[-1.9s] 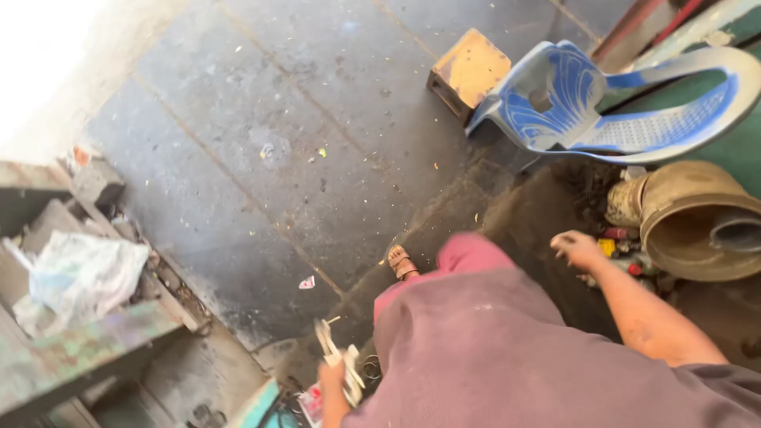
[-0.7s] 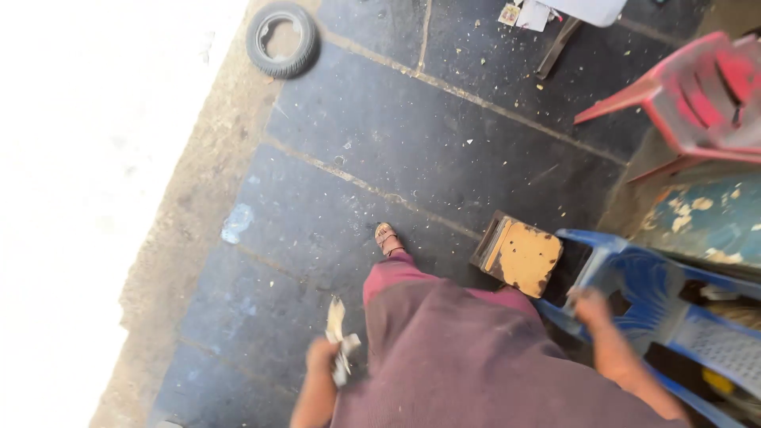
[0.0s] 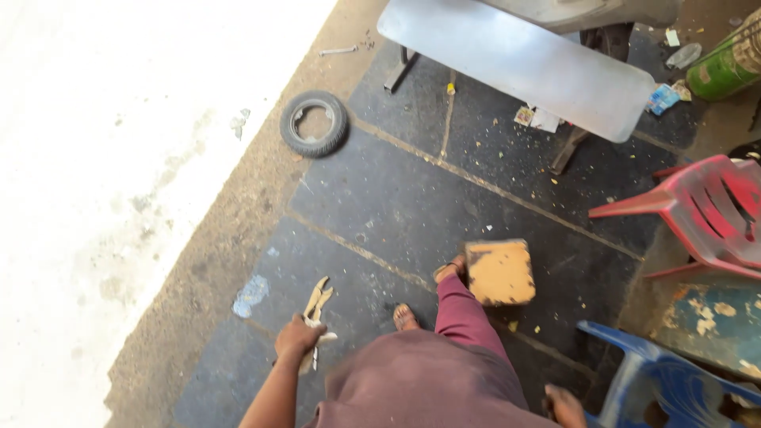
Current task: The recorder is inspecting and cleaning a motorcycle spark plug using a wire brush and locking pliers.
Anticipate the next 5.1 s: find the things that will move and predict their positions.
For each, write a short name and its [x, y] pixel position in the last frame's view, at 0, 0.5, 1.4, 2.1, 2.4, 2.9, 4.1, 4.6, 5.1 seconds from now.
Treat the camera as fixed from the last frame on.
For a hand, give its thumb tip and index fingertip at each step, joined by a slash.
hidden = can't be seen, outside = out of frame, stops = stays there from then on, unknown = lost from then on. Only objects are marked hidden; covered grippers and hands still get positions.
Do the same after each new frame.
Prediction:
silver locking pliers: [316, 301] [314, 213] [262, 73] [357, 55] [341, 85] [332, 76] [445, 43] [456, 41] [449, 39]
bunch of white and checked rags: [316, 339] [314, 241] [264, 86] [365, 43] [357, 68] [351, 71] [417, 45] [430, 40] [413, 22]
silver ring spanner: [339, 51] [339, 51] hidden hidden hidden [343, 77] [473, 54] [483, 57] [473, 55]
left hand: [325, 329]/[302, 322] [324, 232]/[307, 229] [274, 91]/[261, 102] [369, 56]/[364, 62] [355, 73]/[348, 75] [347, 70]/[345, 72] [443, 55]/[440, 50] [454, 56]/[449, 50] [439, 40]/[431, 23]
right hand: [545, 382]/[542, 389] [532, 310]/[531, 314] [460, 78]/[458, 87] [397, 60]/[400, 66] [328, 58]/[328, 63] [354, 88]/[355, 88] [478, 65]/[482, 70] [485, 74]/[488, 77] [477, 57]/[479, 50]

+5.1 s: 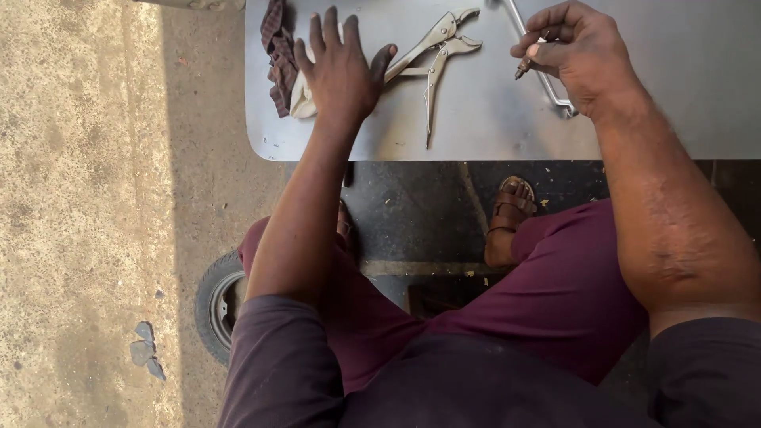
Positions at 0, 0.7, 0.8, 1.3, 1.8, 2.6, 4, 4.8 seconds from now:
silver ring spanner: [535, 59] [535, 59] [535, 59] [514, 48] [491, 60] [460, 78] [473, 81] [399, 104]
spark plug: [529, 59] [521, 65] [517, 67] [433, 40] [407, 35] [394, 38] [411, 60] [376, 80]
left hand: [391, 54]/[346, 22] [500, 69]/[503, 46] [513, 81]/[513, 52] [443, 51]/[443, 42] [408, 52]/[400, 25] [396, 47]/[381, 24] [390, 60]/[392, 16] [384, 68]/[397, 74]
right hand: [534, 56]/[533, 33] [534, 64]/[546, 42] [532, 69]/[542, 47] [518, 55]/[524, 49] [499, 81]/[502, 57] [475, 106]/[471, 68] [496, 101]/[496, 83] [428, 134]/[413, 110]

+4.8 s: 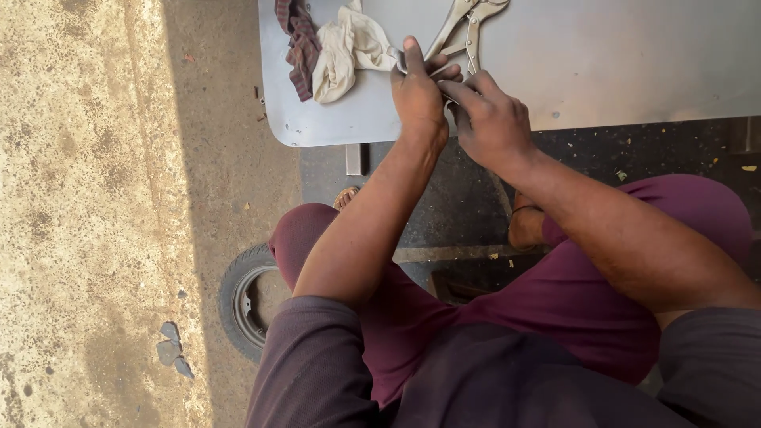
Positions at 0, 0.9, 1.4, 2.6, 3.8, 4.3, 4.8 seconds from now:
silver locking pliers: [464, 24] [466, 11] [530, 9] [532, 73] [361, 24] [359, 7] [363, 10]
silver ring spanner: [426, 81] [435, 45] [423, 54] [443, 38] stops
spark plug: [398, 57] hidden hidden [421, 56] [306, 32] [307, 25] [313, 20]
left hand: [407, 43]/[418, 50] outside outside [409, 53]/[403, 46] outside outside outside
right hand: [459, 110]/[443, 85] [467, 78]/outside [530, 43]/outside [517, 174]/[528, 165] [487, 72]/[475, 64] [492, 68]/[475, 93] [474, 84]/[482, 68]

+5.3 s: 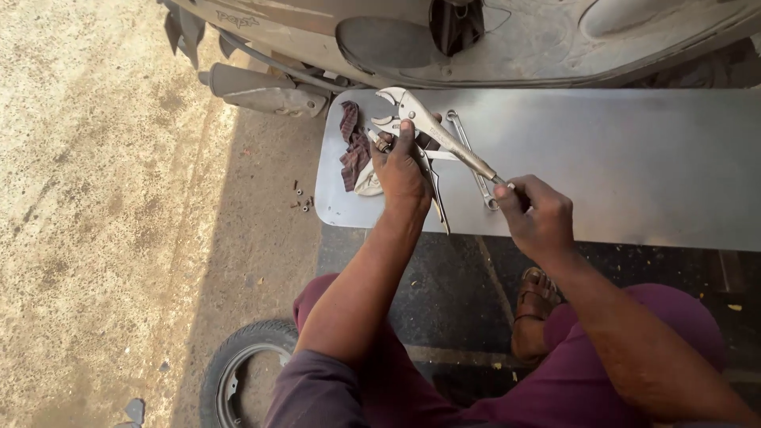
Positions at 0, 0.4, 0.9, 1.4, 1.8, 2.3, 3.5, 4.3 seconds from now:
silver locking pliers: [430, 137] [435, 137] [436, 133] [437, 136] [440, 134] [444, 131] [470, 141] [521, 199]
spark plug: [379, 141] [381, 142] [383, 141] [383, 142] [388, 143] [393, 141] [415, 132] [498, 175]
left hand: [409, 126]/[396, 122] [409, 122]/[395, 119] [409, 122]/[395, 132] [413, 124]/[397, 134] [416, 125]/[399, 135] [423, 127]/[406, 135] [447, 127]/[427, 133] [519, 193]/[500, 173]
right hand: [494, 193]/[511, 191] [504, 185]/[514, 191] [523, 169]/[507, 200] [494, 193]/[523, 188] [503, 185]/[521, 184] [534, 171]/[515, 205] [537, 171]/[536, 178] [590, 161]/[587, 161]

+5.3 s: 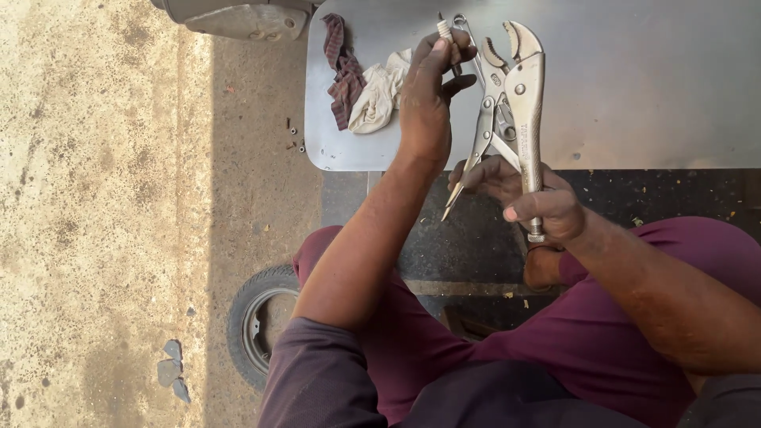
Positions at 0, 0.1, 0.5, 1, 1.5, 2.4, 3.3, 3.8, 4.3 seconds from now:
silver locking pliers: [514, 113] [521, 106] [533, 100] [525, 108] [517, 106] [524, 112] [541, 111] [549, 114] [552, 119]
spark plug: [449, 43] [451, 36] [475, 58] [475, 65] [465, 63] [486, 79] [505, 79] [517, 87] [518, 95]
left hand: [435, 49]/[464, 44] [431, 41]/[457, 27] [477, 69]/[477, 41] [476, 73]/[474, 47] [467, 73]/[464, 51] [487, 88]/[486, 64] [502, 98]/[496, 66] [515, 109]/[510, 75] [520, 118]/[512, 76]
right hand: [516, 219]/[470, 167] [524, 212]/[487, 183] [537, 201]/[493, 169] [530, 203]/[504, 182] [525, 197]/[500, 169] [531, 211]/[491, 150] [523, 197]/[502, 141] [525, 195]/[515, 134] [526, 199]/[515, 162]

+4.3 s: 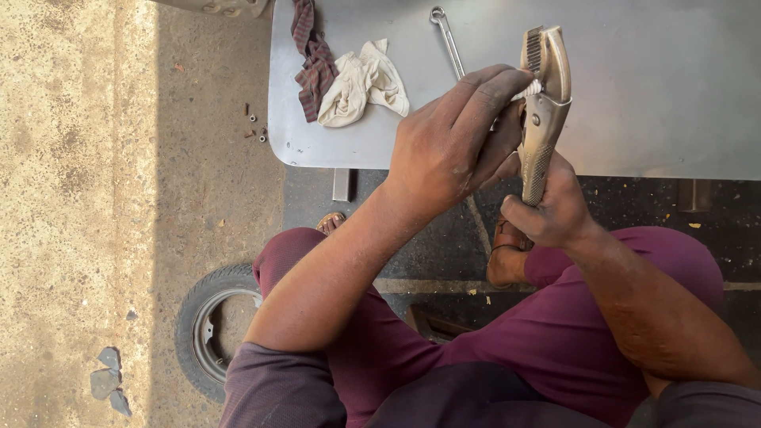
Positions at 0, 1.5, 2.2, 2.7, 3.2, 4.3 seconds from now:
silver locking pliers: [541, 119] [555, 143] [547, 141] [537, 152] [503, 153] [491, 151]
spark plug: [523, 92] [540, 120] [530, 119] [527, 141] hidden hidden
left hand: [522, 118]/[521, 71] [538, 155]/[538, 110] [526, 152]/[527, 108] [518, 148]/[530, 120] [495, 148]/[503, 122] [494, 141]/[504, 118]
right hand: [511, 201]/[501, 162] [510, 195]/[506, 162] [510, 199]/[506, 154] [515, 190]/[512, 142] [520, 177]/[525, 153] [512, 182]/[516, 155]

